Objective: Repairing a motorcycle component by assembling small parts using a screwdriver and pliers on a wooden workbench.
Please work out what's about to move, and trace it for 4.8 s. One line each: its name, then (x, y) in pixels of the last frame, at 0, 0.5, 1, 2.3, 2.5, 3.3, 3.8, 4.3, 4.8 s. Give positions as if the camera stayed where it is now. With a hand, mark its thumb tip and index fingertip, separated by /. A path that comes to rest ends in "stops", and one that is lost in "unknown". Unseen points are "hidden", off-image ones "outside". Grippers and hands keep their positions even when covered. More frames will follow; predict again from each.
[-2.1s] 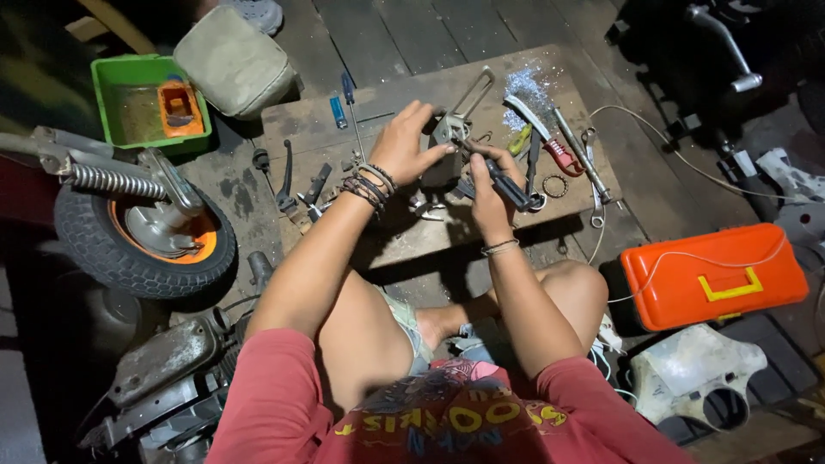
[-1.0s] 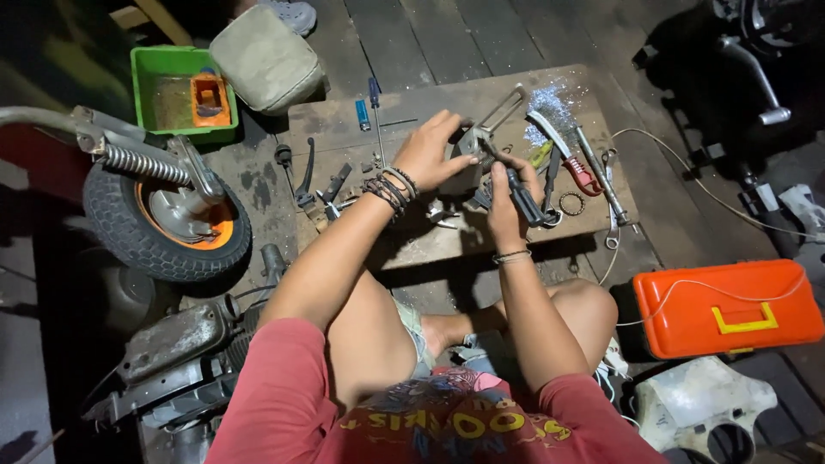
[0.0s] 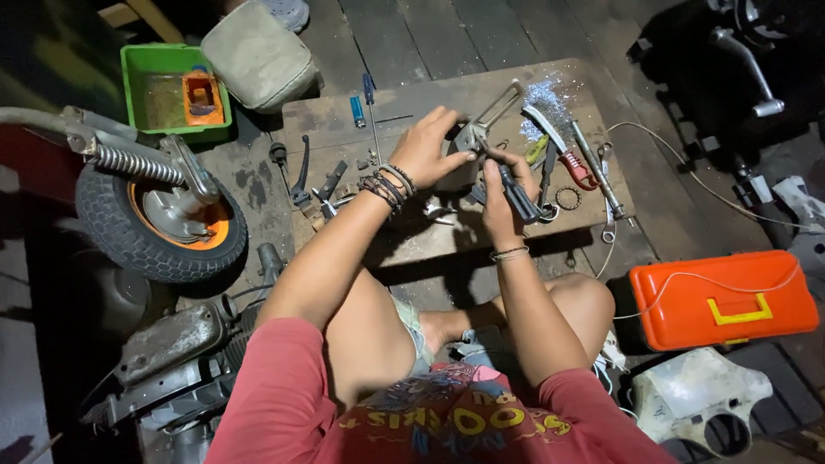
right hand: (488, 158)/(490, 153) (496, 156)/(496, 153) (493, 157)/(494, 152) (491, 157)/(492, 151) (492, 156)/(493, 151) (489, 160)/(489, 156) (498, 157)/(496, 153) (505, 157)/(500, 155) (510, 159)/(501, 159)

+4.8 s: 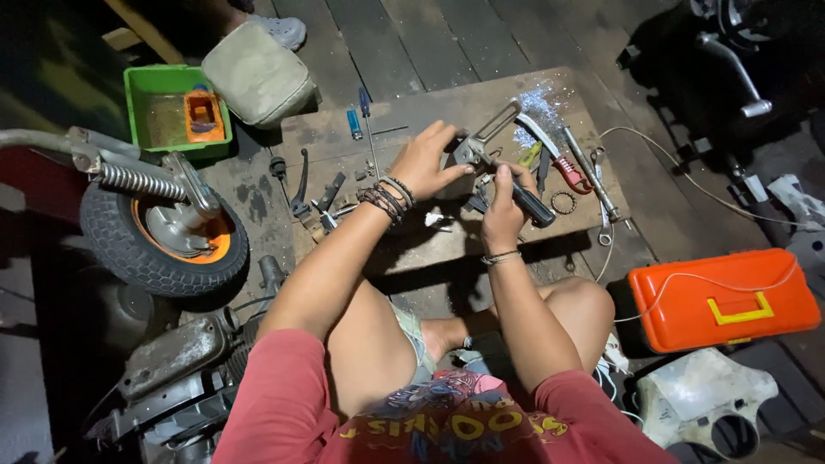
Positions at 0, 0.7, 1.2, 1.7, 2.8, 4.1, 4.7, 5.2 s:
right hand: (503, 166)/(495, 166) (496, 166)/(491, 164) (498, 170)/(494, 166) (485, 168)/(482, 165) (487, 165)/(486, 161) (489, 165)/(489, 162) (493, 165)/(491, 163) (482, 164)/(482, 160)

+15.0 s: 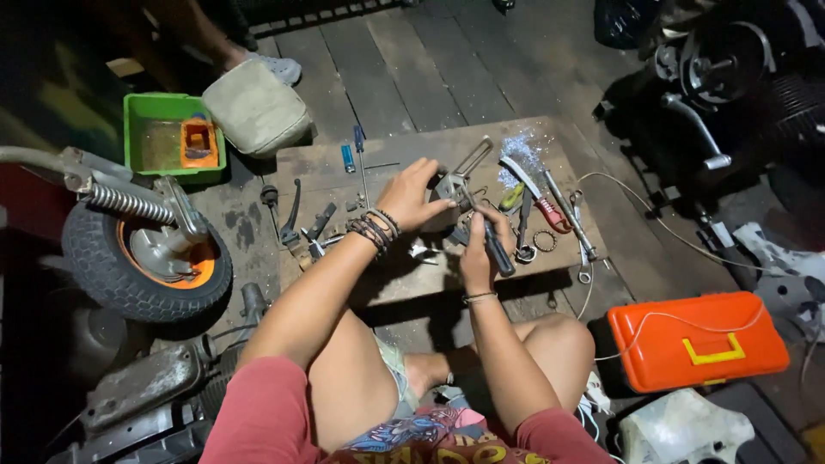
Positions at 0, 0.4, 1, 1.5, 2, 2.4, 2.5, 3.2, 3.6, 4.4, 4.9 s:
black-handled pliers: (486, 232) (483, 229) (481, 227) (475, 229) (479, 234) (480, 233) (481, 233) (480, 233) (483, 235) (473, 233) (469, 232)
right hand: (477, 214)/(475, 208) (471, 212)/(472, 206) (468, 211)/(469, 205) (461, 207)/(461, 204) (465, 211)/(463, 209) (472, 213)/(471, 208) (467, 211)/(467, 208) (466, 212)/(467, 206) (470, 214)/(470, 210) (457, 214)/(461, 208) (453, 219)/(455, 209)

